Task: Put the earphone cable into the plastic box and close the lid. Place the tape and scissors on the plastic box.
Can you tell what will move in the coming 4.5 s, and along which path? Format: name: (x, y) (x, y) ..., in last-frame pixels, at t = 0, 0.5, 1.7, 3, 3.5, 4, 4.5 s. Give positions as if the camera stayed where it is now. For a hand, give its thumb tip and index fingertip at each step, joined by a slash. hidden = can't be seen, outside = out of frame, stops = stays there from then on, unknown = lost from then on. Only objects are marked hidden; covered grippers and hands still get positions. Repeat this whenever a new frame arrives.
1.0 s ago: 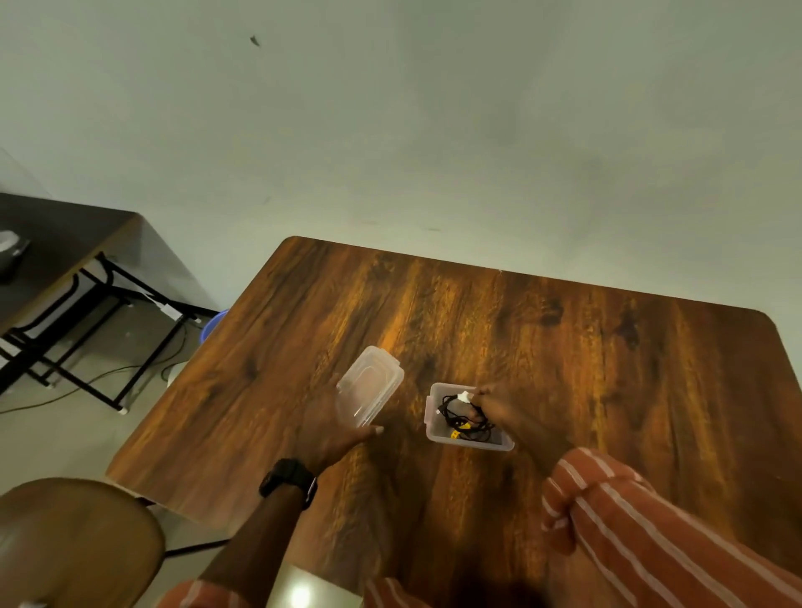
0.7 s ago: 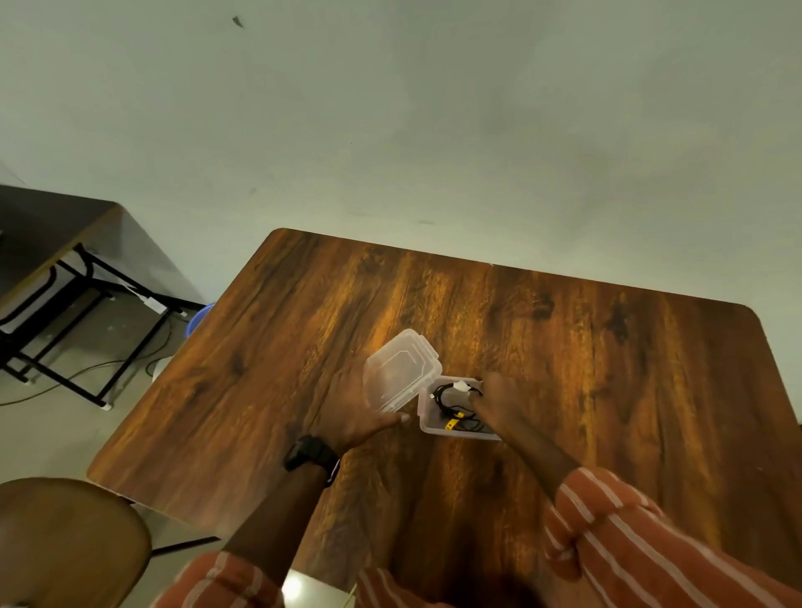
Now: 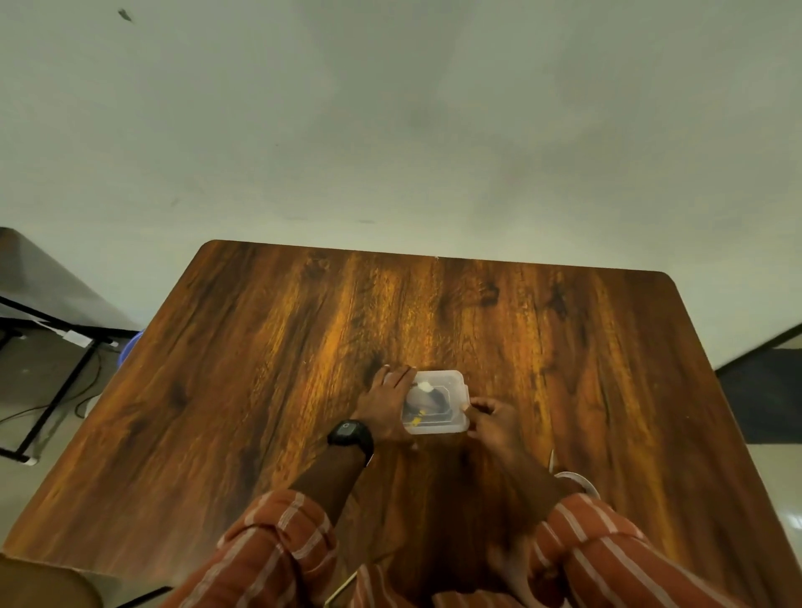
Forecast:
roll of clear tape: (575, 488) (575, 488) (575, 488) (411, 405) stops
small metal scissors: (551, 466) (551, 466) (551, 466) (551, 466) (540, 470) (529, 473) (452, 417)
left hand: (426, 443)/(409, 368) (394, 406)/(390, 415) (387, 408)/(382, 421) (407, 427)/(405, 414) (464, 473)/(465, 457) (457, 445)/(458, 426) (370, 401)/(372, 405)
right hand: (467, 408)/(465, 402) (470, 422)/(468, 419) (457, 425)/(463, 417) (477, 447)/(484, 433) unknown

